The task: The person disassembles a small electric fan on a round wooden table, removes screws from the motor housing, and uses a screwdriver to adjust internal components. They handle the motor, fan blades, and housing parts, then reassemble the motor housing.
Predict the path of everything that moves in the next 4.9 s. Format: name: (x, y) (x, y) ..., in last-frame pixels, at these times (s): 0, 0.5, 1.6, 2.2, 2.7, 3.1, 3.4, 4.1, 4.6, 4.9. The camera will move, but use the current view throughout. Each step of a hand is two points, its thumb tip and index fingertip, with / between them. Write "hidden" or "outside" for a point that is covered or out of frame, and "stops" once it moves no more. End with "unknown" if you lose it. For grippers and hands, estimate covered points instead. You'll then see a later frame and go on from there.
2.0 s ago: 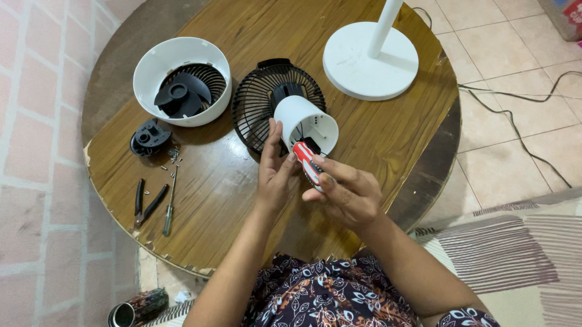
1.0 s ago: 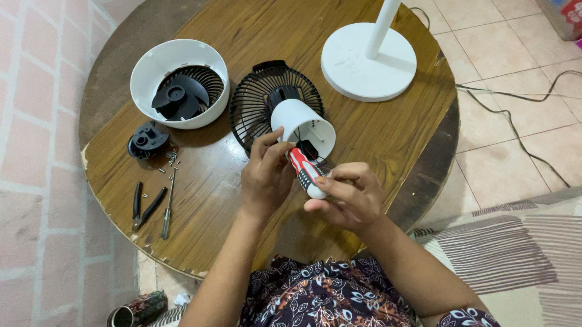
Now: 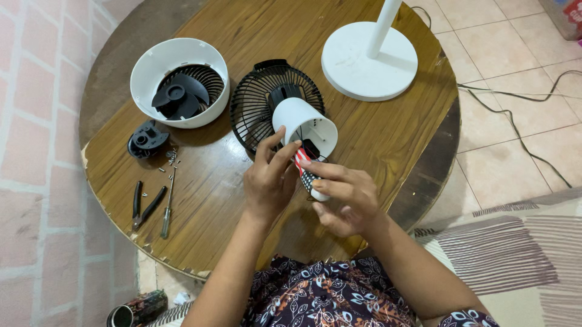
left hand: (297, 158)/(296, 141) (300, 158)/(297, 142) (295, 161)/(296, 143) (292, 161)/(294, 143) (285, 160)/(290, 144) (287, 163)/(289, 140) (293, 164)/(288, 139) (299, 160)/(283, 110) (304, 158)/(286, 114) (309, 156)/(289, 111)
right hand: (313, 204)/(320, 184) (309, 203)/(327, 175) (314, 202)/(320, 182) (313, 203)/(315, 179) (294, 212)/(317, 178) (300, 200)/(305, 185) (291, 203)/(308, 187) (300, 197)/(311, 181) (297, 196)/(316, 182) (299, 195)/(326, 179)

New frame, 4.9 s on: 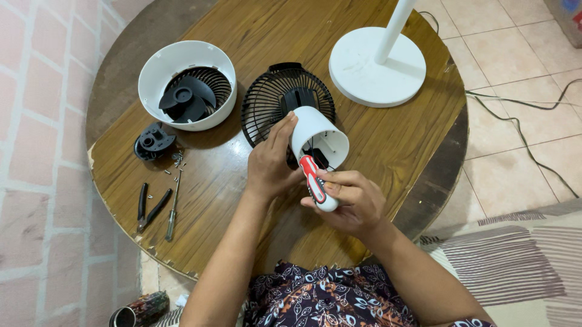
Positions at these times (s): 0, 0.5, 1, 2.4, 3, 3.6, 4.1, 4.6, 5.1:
flag-pattern screwdriver: (310, 170) (311, 170) (362, 168) (372, 137) (377, 135) stops
white fan motor housing with black grille: (303, 117) (304, 117) (292, 117) stops
left hand: (314, 160)/(294, 115) (311, 160)/(292, 117) (282, 171)/(277, 135) (362, 195)/(367, 193) (328, 192)/(338, 188) (186, 200)/(178, 195) (188, 208)/(176, 199) (187, 205)/(175, 196) (197, 205)/(195, 196)
right hand: (303, 200)/(330, 185) (303, 203)/(328, 186) (384, 176)/(406, 160) (376, 150)/(388, 141) (381, 161)/(385, 165) (241, 216)/(249, 215) (187, 174)/(184, 167) (180, 164)/(183, 161) (212, 186)/(215, 182)

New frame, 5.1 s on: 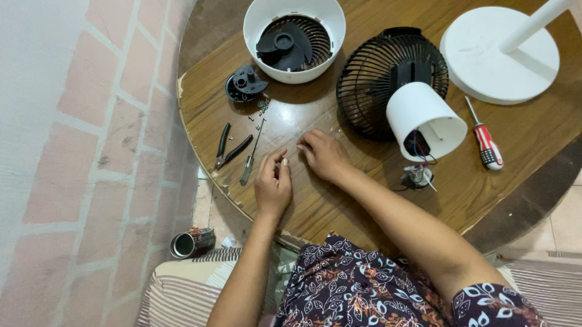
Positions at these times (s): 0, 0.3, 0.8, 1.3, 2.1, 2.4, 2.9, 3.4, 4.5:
flag-pattern screwdriver: (483, 137) (483, 137) (483, 137) (485, 135) (485, 149) (444, 168) (429, 170) (429, 170) (483, 167)
small silver screw: hidden (336, 166) (429, 174) (426, 161) (383, 154) (366, 146) (359, 150) (360, 150) (425, 131)
left hand: (284, 162)/(284, 153) (332, 166)/(337, 170) (416, 174)/(418, 179) (421, 158)/(425, 159) (372, 158)/(375, 150) (350, 147)/(353, 141) (350, 150)/(355, 147) (354, 151)/(357, 147) (399, 152)/(387, 108)
right hand: (300, 147)/(303, 143) (344, 168)/(345, 160) (450, 189)/(448, 180) (486, 148)/(509, 138) (515, 163)/(510, 146) (479, 184)/(472, 167) (453, 184)/(450, 167) (450, 185)/(449, 170) (523, 185)/(537, 177)

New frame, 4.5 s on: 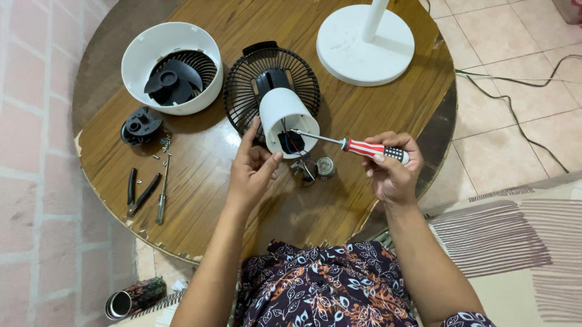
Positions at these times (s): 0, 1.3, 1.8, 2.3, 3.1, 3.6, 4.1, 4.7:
flag-pattern screwdriver: (358, 147) (353, 133) (350, 138) (355, 134) (349, 137) (349, 135) (348, 137) (347, 139)
left hand: (280, 155)/(257, 119) (302, 145)/(281, 109) (305, 148)/(281, 114) (304, 151)/(279, 117) stops
right hand: (380, 154)/(389, 145) (346, 145)/(364, 142) (349, 157)/(370, 141) (347, 147)/(359, 142) (345, 158)/(362, 128) (353, 134)/(363, 133) (347, 151)/(365, 137) (353, 164)/(358, 142)

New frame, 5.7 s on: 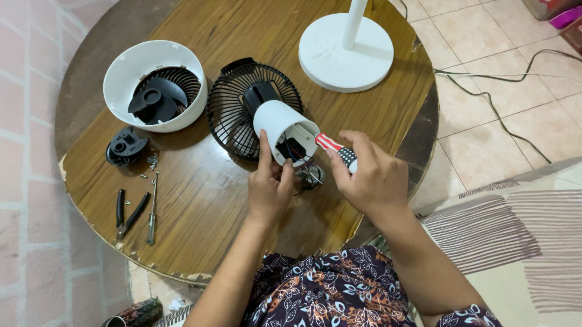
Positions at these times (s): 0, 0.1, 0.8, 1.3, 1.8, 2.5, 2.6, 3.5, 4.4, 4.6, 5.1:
flag-pattern screwdriver: (327, 144) (328, 145) (329, 144) (329, 143) (330, 147) (328, 139) (327, 140) (328, 143) (361, 148) (382, 132) (345, 121)
right hand: (331, 151)/(344, 134) (332, 151)/(343, 138) (331, 151)/(345, 141) (332, 158)/(344, 140) (339, 168)/(342, 135) (332, 155)/(340, 137) (337, 161)/(336, 140) (329, 153)/(339, 136) (378, 156)/(390, 141) (394, 139)/(404, 132) (344, 130)/(354, 119)

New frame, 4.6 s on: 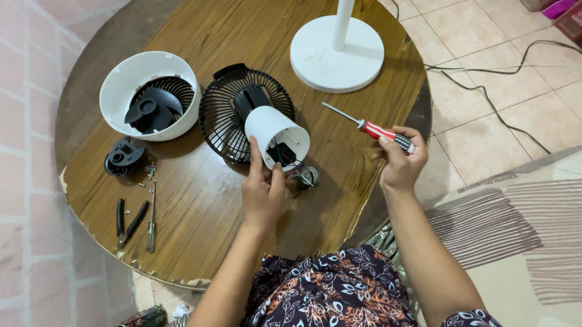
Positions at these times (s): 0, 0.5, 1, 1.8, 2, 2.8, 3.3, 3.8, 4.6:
flag-pattern screwdriver: (375, 131) (339, 123) (335, 124) stops
white fan motor housing with black grille: (258, 118) (260, 119) (259, 118) (249, 128) stops
left hand: (279, 167)/(251, 136) (275, 169)/(250, 139) (276, 169)/(250, 137) (222, 190)/(207, 170) (186, 205)/(183, 192) (148, 239)/(151, 232) (137, 231)/(135, 223) (138, 232)/(136, 224) (178, 216)/(186, 211)
right hand: (385, 138)/(394, 131) (337, 131)/(346, 119) (334, 135)/(348, 119) (294, 184)/(300, 182) (244, 219)/(249, 218) (168, 212)/(169, 207) (134, 192)/(130, 187) (152, 193)/(157, 187) (198, 223)/(203, 213)

